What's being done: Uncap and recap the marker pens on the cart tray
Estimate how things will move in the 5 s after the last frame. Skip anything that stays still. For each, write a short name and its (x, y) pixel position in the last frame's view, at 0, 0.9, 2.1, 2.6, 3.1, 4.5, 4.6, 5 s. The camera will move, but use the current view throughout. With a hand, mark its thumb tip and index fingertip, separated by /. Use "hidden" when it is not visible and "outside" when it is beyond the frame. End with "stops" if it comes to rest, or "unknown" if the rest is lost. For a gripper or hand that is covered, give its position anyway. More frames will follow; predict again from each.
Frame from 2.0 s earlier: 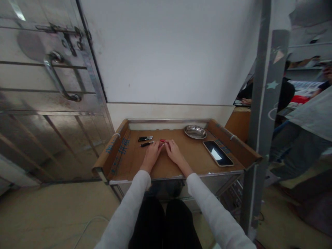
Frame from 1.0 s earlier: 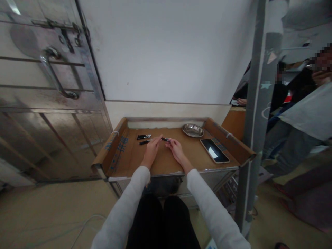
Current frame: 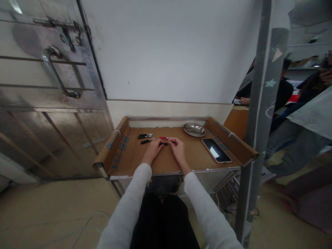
black marker pen: (147, 141) (147, 141) (155, 142) (168, 141) stops
left hand: (162, 145)/(164, 143) (165, 144)/(166, 144) (157, 143)/(156, 142) (164, 142)/(165, 137) (162, 140)/(161, 136) (164, 146)/(165, 145) (163, 146)/(164, 146) (160, 143)/(162, 142)

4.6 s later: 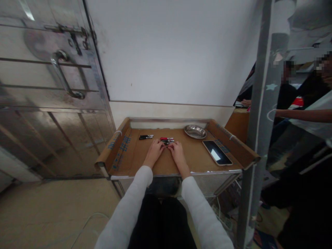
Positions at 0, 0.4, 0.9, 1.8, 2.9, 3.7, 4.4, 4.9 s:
black marker pen: (146, 138) (146, 138) (148, 139) (169, 142) (167, 144) stops
black marker pen: (147, 136) (147, 136) (147, 136) (147, 136) (147, 136) (147, 136) (148, 139) (166, 144)
left hand: (164, 147)/(165, 147) (161, 144)/(163, 144) (149, 141)/(150, 139) (166, 143)/(167, 139) (165, 149)/(165, 149) (163, 146)/(164, 145) (150, 139)/(149, 140) (168, 148)/(169, 145)
right hand: (169, 147)/(168, 147) (172, 144)/(170, 144) (174, 143)/(173, 145) (173, 141)/(171, 140) (171, 144)/(171, 143) (172, 146)/(171, 146) (176, 143)/(174, 144) (170, 142)/(167, 144)

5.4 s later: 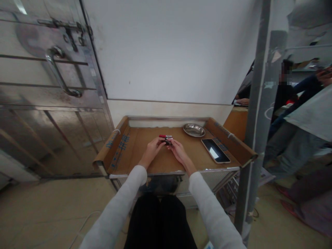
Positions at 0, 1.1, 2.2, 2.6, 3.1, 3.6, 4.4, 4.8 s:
left hand: (165, 144)/(165, 140) (161, 148)/(164, 146) (147, 145)/(148, 144) (147, 145)/(148, 143) (150, 144)/(152, 143) (163, 148)/(163, 149) (165, 148)/(165, 144) (166, 147)/(165, 147)
right hand: (171, 140)/(169, 140) (167, 149)/(165, 147) (182, 146)/(181, 145) (182, 146)/(181, 145) (181, 146)/(180, 145) (170, 147)/(170, 147) (170, 146)/(168, 145) (175, 145)/(174, 144)

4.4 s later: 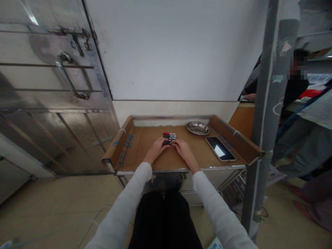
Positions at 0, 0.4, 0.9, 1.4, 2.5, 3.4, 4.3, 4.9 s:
black marker pen: (169, 142) (169, 142) (169, 142) (169, 141) (169, 140) (162, 139) (149, 137) (149, 137)
black marker pen: (168, 143) (169, 144) (155, 137) (149, 136) stops
left hand: (169, 146)/(169, 142) (169, 145)/(168, 145) (157, 138)/(157, 138) (165, 143)/(166, 142) (168, 142)/(170, 140) (165, 140)/(164, 140) (165, 141)/(165, 139) (167, 140)/(169, 141)
right hand: (174, 144)/(172, 143) (179, 143)/(178, 143) (176, 144)/(172, 137) (174, 143)/(174, 143) (171, 143)/(168, 142) (172, 144)/(169, 134) (173, 140)/(173, 139) (170, 142)/(169, 141)

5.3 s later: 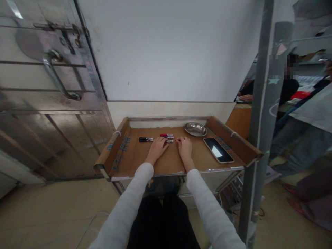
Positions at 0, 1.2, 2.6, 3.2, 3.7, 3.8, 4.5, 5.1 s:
black marker pen: (169, 138) (169, 138) (167, 141) (159, 140) (148, 142) (146, 143) stops
black marker pen: (167, 141) (145, 142) stops
left hand: (167, 144)/(168, 141) (153, 142)/(155, 139) (170, 142)/(170, 137) (160, 141)/(160, 140) unknown
right hand: (177, 141)/(177, 140) (173, 141)/(171, 139) (181, 139)/(179, 139) (172, 142)/(169, 133) (175, 139)/(173, 136) (175, 139)/(173, 138) stops

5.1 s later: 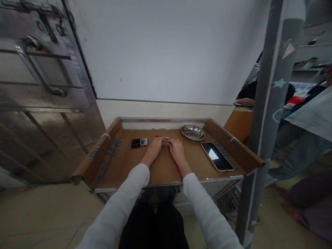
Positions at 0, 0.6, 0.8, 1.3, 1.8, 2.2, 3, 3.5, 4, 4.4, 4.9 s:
red marker pen: (163, 138) (163, 147) (164, 149) (142, 149) (136, 150) (136, 150) (150, 148) (159, 147) (166, 140) (160, 138) (162, 141)
left hand: (163, 142)/(165, 142) (165, 147)/(163, 147) (164, 150)/(164, 149) (153, 149)/(152, 149) (151, 151)/(153, 150) (154, 154)/(156, 154) (140, 151)/(139, 148) (159, 150)/(158, 149) (162, 142)/(164, 136) (156, 138)/(156, 135) (157, 142)/(160, 142)
right hand: (168, 143)/(166, 143) (175, 147)/(173, 147) (172, 148)/(170, 148) (167, 154)/(166, 142) (169, 155)/(168, 149) (169, 155)/(168, 149) (169, 155)/(168, 149) (163, 146)/(160, 145) (169, 138)/(167, 139) (170, 139)/(168, 138) (163, 148)/(161, 147)

